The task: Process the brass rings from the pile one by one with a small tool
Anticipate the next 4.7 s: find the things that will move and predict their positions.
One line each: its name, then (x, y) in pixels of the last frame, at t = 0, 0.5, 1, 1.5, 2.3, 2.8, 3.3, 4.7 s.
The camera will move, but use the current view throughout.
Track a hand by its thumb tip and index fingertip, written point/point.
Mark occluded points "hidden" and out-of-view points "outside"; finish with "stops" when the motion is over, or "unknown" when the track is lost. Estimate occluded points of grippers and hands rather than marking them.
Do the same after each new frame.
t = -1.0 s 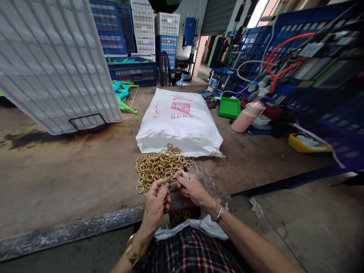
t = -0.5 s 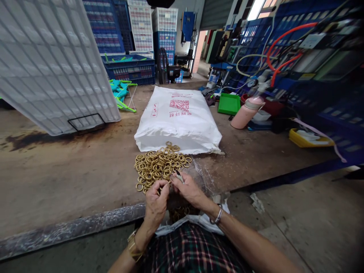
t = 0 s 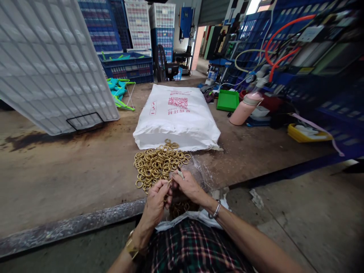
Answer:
small white-handled knife: (180, 174) (174, 185) (174, 182) (193, 210) (198, 215) (191, 159) (187, 154) (190, 181)
brass ring: (170, 183) (169, 186) (174, 195) hidden hidden hidden hidden hidden
bunch of brass rings: hidden hidden hidden (167, 227) (184, 212) hidden hidden hidden
left hand: (170, 182)/(171, 187) (168, 183)/(169, 190) (175, 195)/(173, 205) (175, 210)/(176, 213) (184, 208)/(183, 208) (189, 214)/(188, 212) (201, 211)/(203, 202) (178, 186)/(179, 190)
right hand: (173, 175)/(174, 183) (177, 189)/(173, 190) (180, 188)/(175, 187) (195, 213)/(190, 213) (194, 214)/(197, 223) (193, 163)/(190, 158) (189, 158)/(187, 153) (182, 180)/(181, 184)

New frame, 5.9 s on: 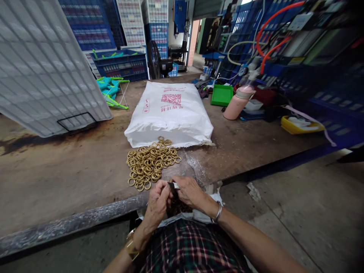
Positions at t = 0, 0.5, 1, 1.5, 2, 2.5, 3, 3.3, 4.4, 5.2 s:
small white-handled knife: (174, 185) (183, 158) (179, 162) (174, 178) (177, 177) (169, 186) (169, 186) (168, 176) (169, 169) (170, 173)
brass ring: (169, 186) (170, 190) (162, 200) hidden hidden hidden hidden hidden hidden hidden
brass ring: hidden hidden hidden (166, 182) (166, 182) (163, 185) (163, 186) (164, 189) hidden hidden
left hand: (172, 183)/(170, 191) (170, 186)/(170, 192) (165, 182)/(165, 190) (167, 183)/(168, 186) (163, 181)/(165, 188) (161, 182)/(163, 192) (162, 182)/(163, 192) (162, 187)/(164, 196) (154, 179)/(155, 178) (162, 182)/(162, 188)
right hand: (178, 189)/(173, 186) (183, 161)/(182, 159) (180, 165)/(178, 163) (168, 179)/(170, 183) (172, 179)/(172, 184) (171, 189)/(168, 190) (172, 190)/(168, 188) (173, 180)/(170, 178) (162, 170)/(160, 175) (163, 175)/(167, 184)

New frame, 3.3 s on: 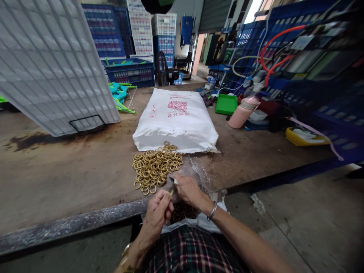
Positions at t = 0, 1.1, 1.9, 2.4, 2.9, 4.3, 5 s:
small white-handled knife: (173, 180) (176, 173) (176, 178) (172, 189) (175, 172) (171, 179) (170, 187)
brass ring: hidden (165, 181) (169, 186) (166, 188) (166, 191) hidden hidden
left hand: (170, 191)/(171, 201) (162, 182)/(161, 181) (169, 185)/(169, 192) (167, 186)/(167, 193) (166, 190)/(169, 199) (164, 185)/(165, 190) (163, 185)/(164, 193)
right hand: (179, 185)/(175, 183) (169, 174)/(167, 179) (170, 179)/(173, 188) (175, 194)/(172, 195) (177, 176)/(172, 173) (165, 180)/(169, 186) (172, 191)/(169, 192)

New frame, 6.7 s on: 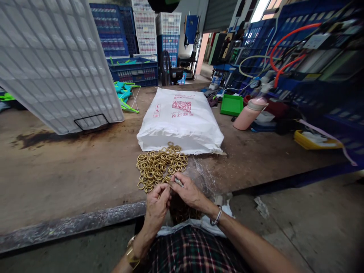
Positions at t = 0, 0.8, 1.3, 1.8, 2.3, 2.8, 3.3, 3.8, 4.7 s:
small white-handled knife: (178, 181) (174, 191) (174, 191) (177, 180) (172, 179) (179, 182) (179, 183) (175, 188) (174, 177)
bunch of brass rings: hidden hidden hidden (167, 217) (159, 209) hidden hidden hidden (165, 208)
brass ring: (169, 185) (169, 190) (170, 191) (173, 198) hidden hidden hidden hidden hidden
left hand: (171, 185)/(171, 191) (170, 187)/(169, 194) (171, 188)/(169, 196) (172, 197)/(173, 207) (161, 191)/(161, 196) (166, 184)/(166, 186) (171, 187)/(171, 194) (171, 185)/(170, 192) (169, 192)/(168, 198)
right hand: (170, 183)/(172, 186) (179, 196)/(172, 194) (179, 195)/(173, 193) (180, 184)/(175, 180) (176, 182)/(171, 179) (173, 186)/(173, 191) (173, 185)/(174, 189) (180, 193)/(175, 193) (177, 179)/(176, 178)

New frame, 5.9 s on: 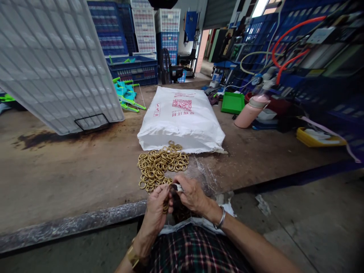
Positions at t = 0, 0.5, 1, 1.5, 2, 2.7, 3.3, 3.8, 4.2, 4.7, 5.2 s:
small white-handled knife: (177, 187) (181, 181) (181, 181) (177, 191) (177, 184) (172, 180) (186, 173) (191, 175) (196, 176) (193, 180) (190, 184)
bunch of brass rings: (166, 206) hidden hidden hidden (166, 208) (175, 217) hidden hidden hidden hidden hidden
brass ring: (171, 187) (172, 187) (173, 188) (171, 190) (177, 201) hidden hidden hidden hidden hidden hidden
brass ring: hidden hidden hidden hidden hidden hidden (180, 177) (190, 182) (187, 183) (185, 188) (182, 186)
left hand: (169, 186)/(169, 190) (173, 188)/(174, 191) (172, 189)/(172, 194) (171, 188)/(169, 195) (177, 201)/(175, 210) (177, 208)/(178, 204) (185, 209)/(185, 212) (193, 188)/(194, 180) (189, 184)/(188, 188) (186, 188)/(186, 193) (182, 186)/(181, 191)
right hand: (178, 189)/(173, 187) (174, 183)/(177, 190) (174, 182)/(175, 189) (179, 194)/(176, 197) (183, 189)/(178, 187) (175, 183)/(172, 178) (182, 174)/(179, 174) unknown

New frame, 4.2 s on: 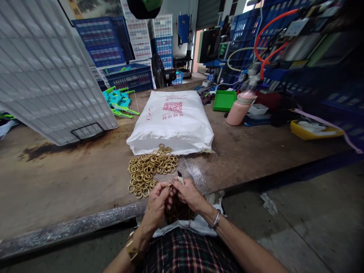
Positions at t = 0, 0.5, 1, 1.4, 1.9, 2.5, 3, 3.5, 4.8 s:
small white-handled knife: (180, 177) (177, 182) (176, 186) (170, 192) (177, 174) (175, 166) (176, 178) (172, 182) (174, 170)
brass ring: (171, 185) (169, 190) (166, 188) (163, 191) (167, 196) (160, 208) hidden hidden (156, 210)
brass ring: hidden hidden hidden hidden hidden hidden (166, 184) (165, 189) (161, 195)
left hand: (171, 186)/(172, 189) (169, 190)/(169, 195) (164, 188)/(165, 193) (163, 189)/(165, 193) (166, 194)/(167, 201) (161, 193)/(162, 198) (164, 185)/(167, 188) (164, 189)/(167, 196) (160, 192)/(162, 200)
right hand: (172, 180)/(174, 188) (170, 184)/(170, 190) (173, 188)/(170, 191) (175, 195)/(170, 194) (180, 179)/(178, 177) (177, 169)/(176, 166) (169, 182)/(170, 183) (167, 184)/(169, 190) (174, 173)/(174, 172)

